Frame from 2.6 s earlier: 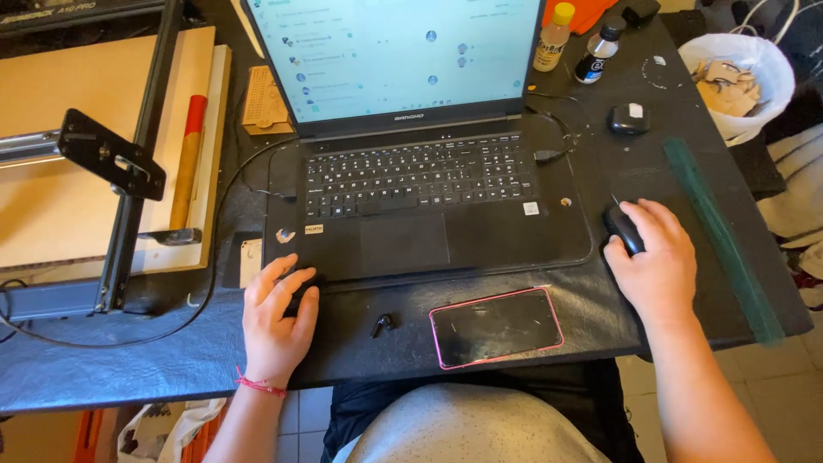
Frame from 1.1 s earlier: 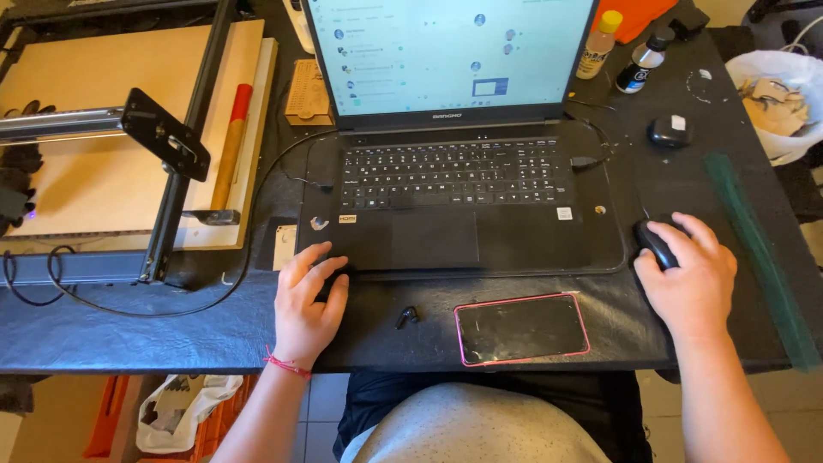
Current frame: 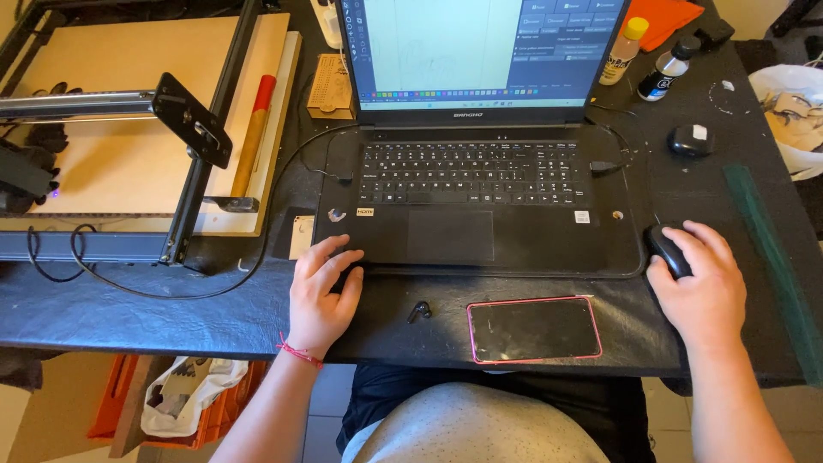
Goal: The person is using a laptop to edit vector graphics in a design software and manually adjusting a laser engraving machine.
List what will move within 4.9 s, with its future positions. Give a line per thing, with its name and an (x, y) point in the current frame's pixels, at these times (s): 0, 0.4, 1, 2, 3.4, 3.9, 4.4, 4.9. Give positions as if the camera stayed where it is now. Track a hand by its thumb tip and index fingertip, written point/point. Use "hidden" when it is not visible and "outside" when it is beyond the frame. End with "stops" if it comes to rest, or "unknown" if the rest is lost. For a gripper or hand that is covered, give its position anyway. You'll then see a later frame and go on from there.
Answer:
left hand: (356, 269)/(360, 255) (356, 270)/(360, 256) (356, 270)/(361, 257) (358, 269)/(364, 256) (415, 179)/(411, 158) stops
right hand: (662, 261)/(667, 233) (664, 262)/(667, 236) (663, 262)/(672, 231) (667, 258)/(675, 232) (672, 248)/(679, 227) (674, 247)/(681, 227) (673, 247)/(682, 225) (661, 253)/(674, 225)

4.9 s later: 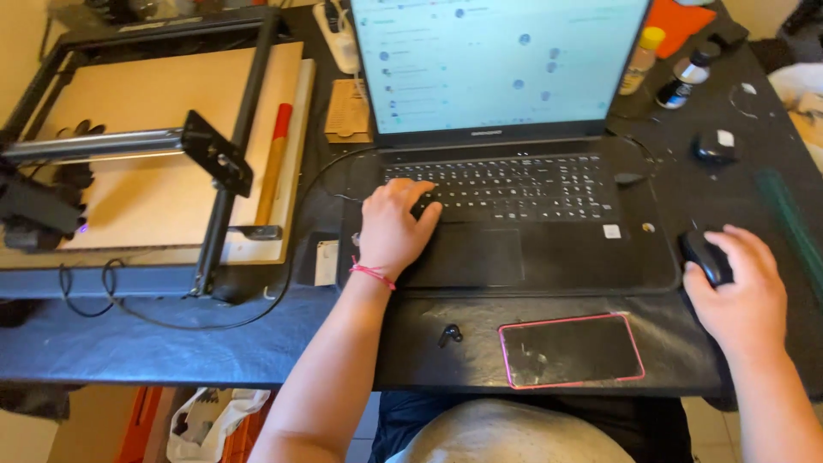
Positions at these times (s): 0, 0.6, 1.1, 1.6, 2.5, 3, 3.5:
left hand: (435, 203)/(432, 186) (436, 204)/(433, 186) (434, 205)/(430, 186) (435, 204)/(431, 187) (432, 205)/(430, 188) (469, 239)/(496, 245) unknown

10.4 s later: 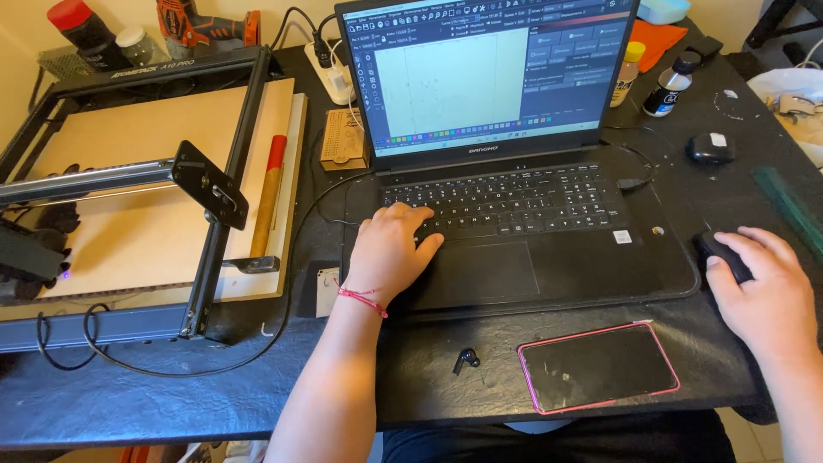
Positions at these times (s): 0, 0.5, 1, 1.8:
left hand: (437, 235)/(430, 214) (442, 235)/(434, 213) (473, 253)/(454, 212) (485, 260)/(465, 223)

